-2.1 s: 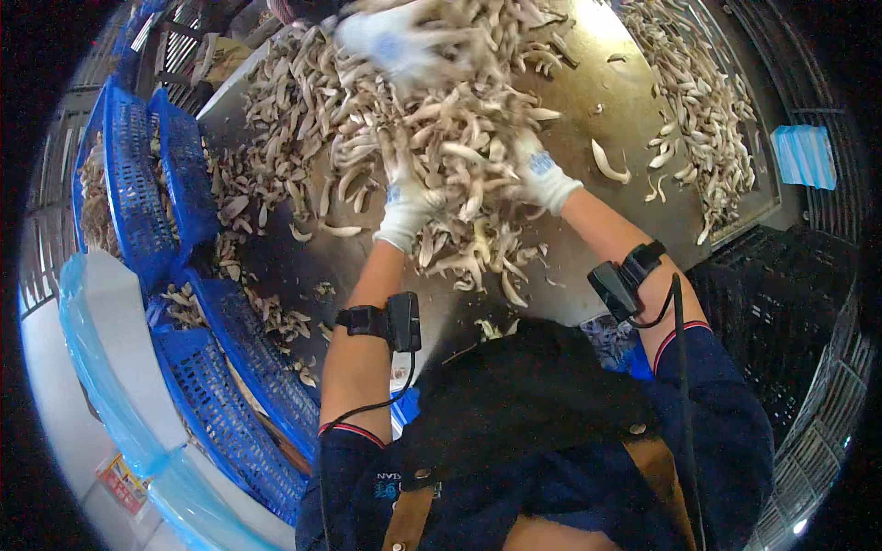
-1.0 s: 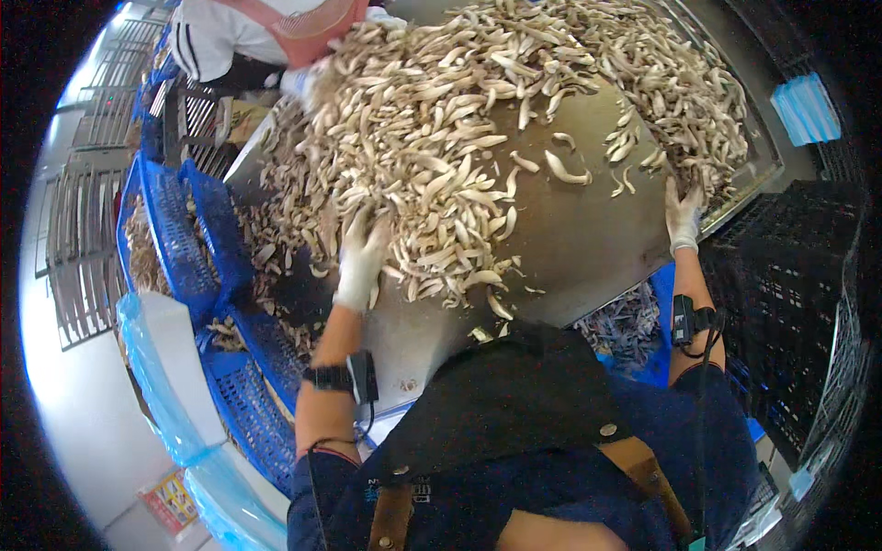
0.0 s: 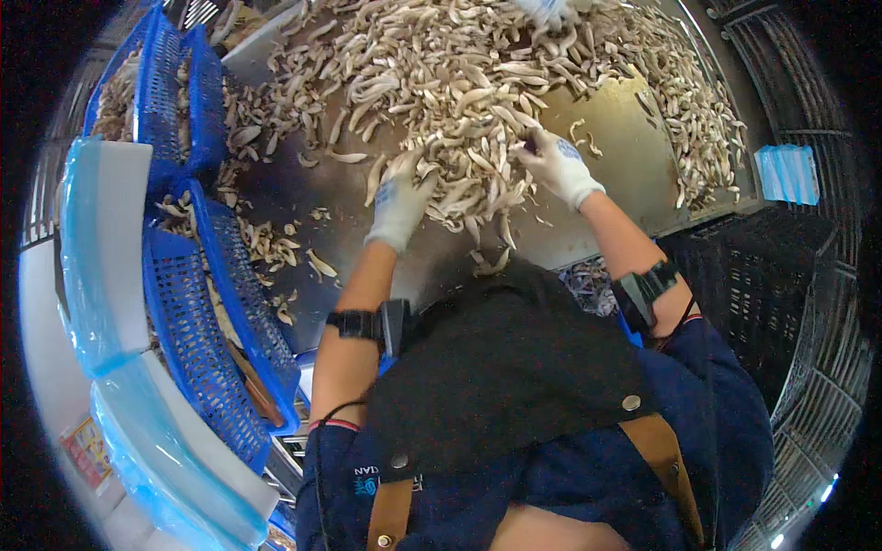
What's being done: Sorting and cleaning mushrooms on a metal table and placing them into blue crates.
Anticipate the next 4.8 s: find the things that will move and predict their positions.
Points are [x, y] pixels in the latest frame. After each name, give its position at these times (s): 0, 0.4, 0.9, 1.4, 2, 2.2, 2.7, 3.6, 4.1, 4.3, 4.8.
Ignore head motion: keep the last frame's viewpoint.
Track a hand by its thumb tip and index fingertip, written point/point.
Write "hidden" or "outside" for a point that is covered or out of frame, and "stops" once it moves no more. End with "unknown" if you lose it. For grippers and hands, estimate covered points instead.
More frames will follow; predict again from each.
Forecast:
handful of pale mushrooms: hidden hidden hidden hidden hidden hidden hidden hidden [582, 229] [695, 153] hidden
left hand: [431, 175]/[419, 147] [407, 188]/[403, 177] [442, 192]/[431, 178] [438, 219]/[430, 206] [444, 208]/[441, 209] [508, 262]/[497, 243] [388, 188]/[380, 167] [428, 206]/[420, 186] [428, 205]/[416, 194] [495, 169]/[490, 162] [457, 203]/[451, 198]
right hand: [513, 150]/[524, 142] [528, 166]/[528, 148] [510, 194]/[504, 180] [576, 228]/[574, 223] [555, 217]/[548, 214] [546, 251]/[537, 239] [471, 190]/[462, 177] [538, 147]/[546, 129] [578, 224]/[574, 240] [713, 170]/[699, 165] [549, 191]/[546, 188]

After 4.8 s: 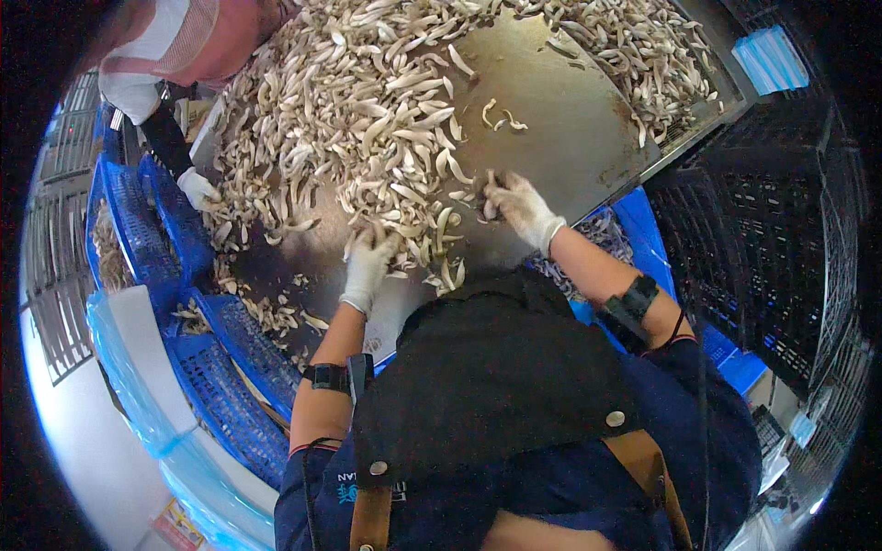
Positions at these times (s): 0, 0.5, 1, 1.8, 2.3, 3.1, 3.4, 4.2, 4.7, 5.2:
handful of pale mushrooms: hidden [446, 218] [493, 168] hidden hidden hidden hidden hidden hidden hidden
left hand: [398, 234]/[396, 230] [454, 233]/[439, 214] [471, 195]/[472, 167] [416, 254]/[415, 244] [364, 253]/[353, 240] [351, 288]/[322, 285] [378, 288]/[366, 282] [327, 291]/[322, 291] [308, 318]/[281, 327] [288, 297]/[257, 315]
right hand: [484, 188]/[482, 185] [493, 194]/[504, 183] [507, 131]/[491, 134] [398, 243]/[411, 232] [450, 269]/[445, 267] [393, 256]/[384, 236] [389, 226]/[386, 224] [375, 227]/[363, 219] [521, 135]/[506, 122] [544, 111]/[555, 90]

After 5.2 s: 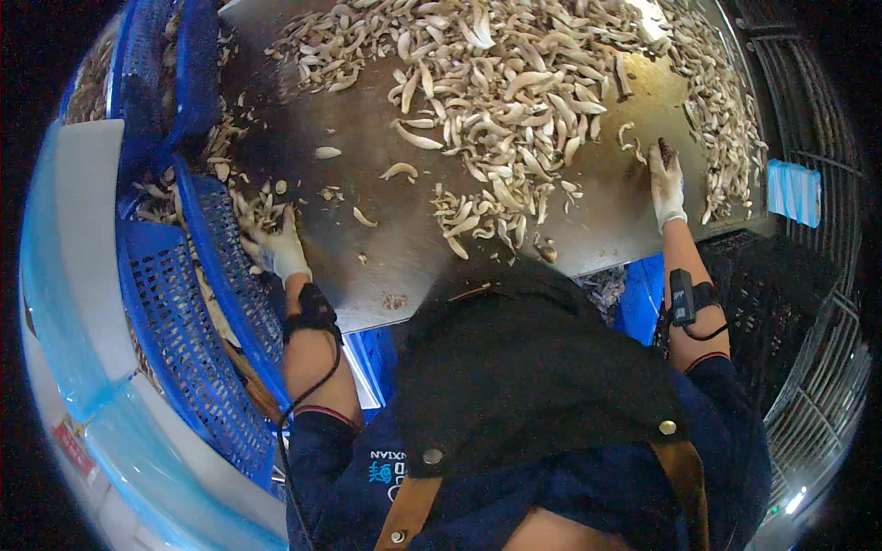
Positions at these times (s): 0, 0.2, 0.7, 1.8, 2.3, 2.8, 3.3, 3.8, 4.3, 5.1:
small pile of mushroom scraps: [262, 214] [260, 172] [270, 140] [302, 123] hidden hidden hidden hidden hidden hidden
large white mushroom cluster: hidden hidden hidden hidden [303, 46] [419, 142] [378, 150] [313, 74] [304, 68] hidden
left hand: [290, 207]/[240, 218] [292, 168]/[246, 165] [265, 144]/[240, 161] [268, 102]/[263, 107] [295, 57]/[301, 50] [413, 158]/[416, 142] [390, 172]/[371, 136] [320, 86]/[320, 66] [277, 72]/[277, 78] [467, 127]/[506, 129]
right hand: [651, 152]/[663, 140] [633, 114]/[632, 107] [618, 139]/[640, 121] [618, 144]/[635, 125] [614, 140]/[633, 124] [414, 154]/[415, 117] [375, 159]/[365, 134] [323, 61]/[325, 54] [409, 79]/[389, 70] [562, 136]/[573, 109]

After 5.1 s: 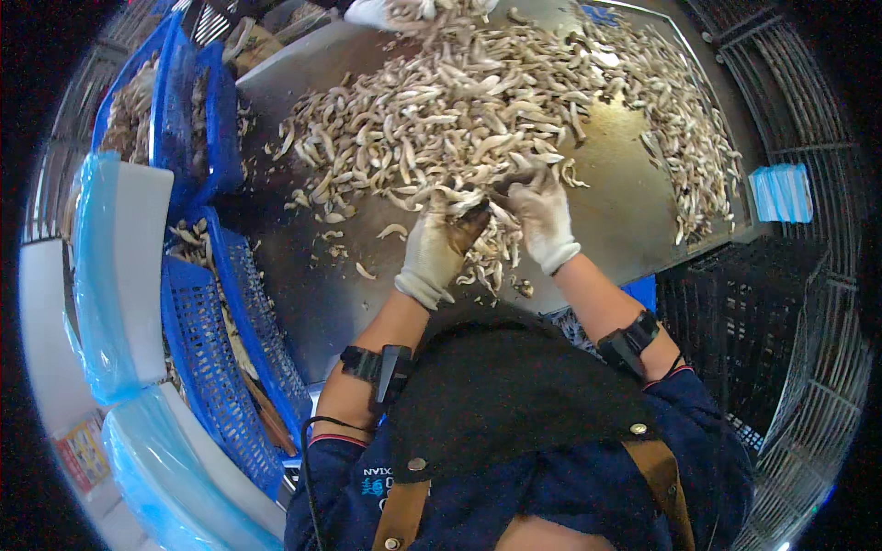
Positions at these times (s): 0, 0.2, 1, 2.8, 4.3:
large heap of pale mushrooms: [441, 124] [441, 124] [441, 124] [480, 152] [460, 175]
left hand: [433, 192]/[466, 189] [435, 207]/[437, 203] [379, 223]/[390, 216] [428, 162]/[424, 150] [438, 272]/[426, 247]
right hand: [510, 187]/[519, 162] [597, 281]/[594, 274] [376, 126]/[369, 114] [522, 127]/[506, 131] [540, 248]/[537, 229]

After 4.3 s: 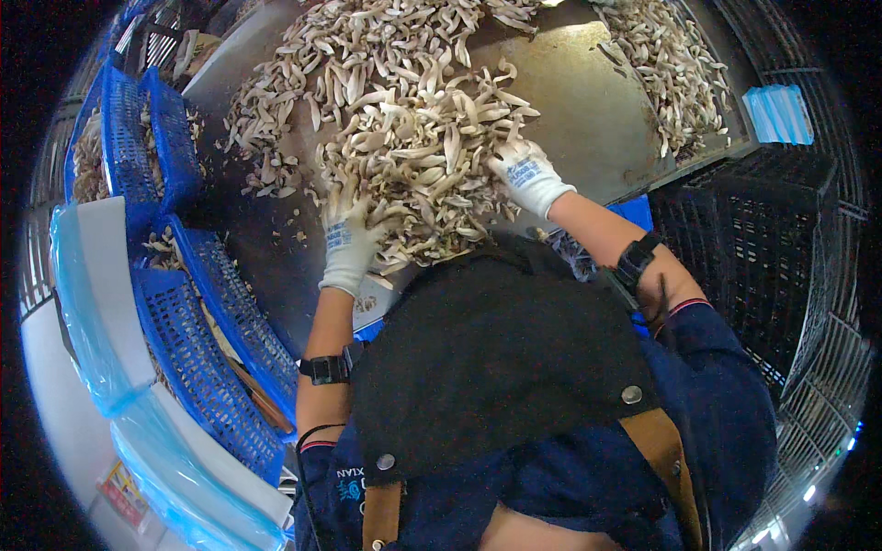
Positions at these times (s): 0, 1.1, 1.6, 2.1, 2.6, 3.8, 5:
white mushroom cluster: hidden [425, 169] [520, 159] hidden hidden hidden hidden
left hand: [389, 223]/[374, 201] [442, 192]/[439, 180] [542, 217]/[529, 196] [430, 172]/[427, 152] [422, 141]/[411, 125] [434, 118]/[418, 117] [430, 194]/[431, 173]
right hand: [499, 178]/[492, 159] [461, 183]/[450, 167] [514, 184]/[511, 160] [518, 154]/[519, 131] [495, 118]/[490, 109] [512, 119]/[506, 106] [533, 176]/[521, 155]

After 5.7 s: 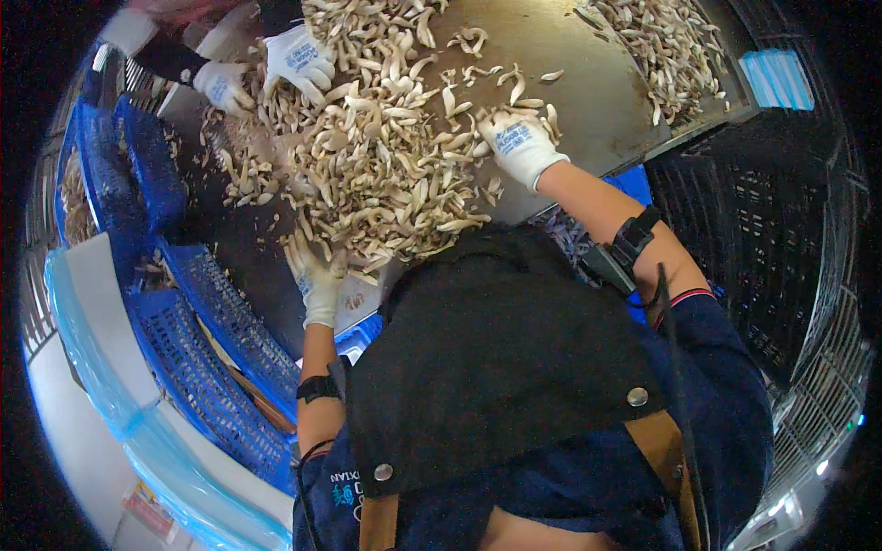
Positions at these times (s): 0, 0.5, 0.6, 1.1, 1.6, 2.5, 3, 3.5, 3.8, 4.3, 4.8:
left hand: [349, 250]/[300, 228] [390, 260]/[330, 220] [395, 252]/[352, 207] [380, 248]/[340, 225] [372, 223]/[354, 212] [378, 272]/[336, 240] [392, 257]/[350, 215] [345, 212]/[310, 197] [348, 199]/[322, 177] [285, 229]/[289, 220] [312, 216]/[306, 209]
right hand: [496, 140]/[489, 129] [575, 185]/[560, 150] [490, 217]/[457, 198] [452, 204]/[443, 179] [408, 210]/[406, 185] [479, 186]/[445, 169] [443, 201]/[424, 188] [401, 173]/[395, 156] [410, 214]/[410, 199] [394, 171]/[390, 153] [352, 178]/[354, 175]

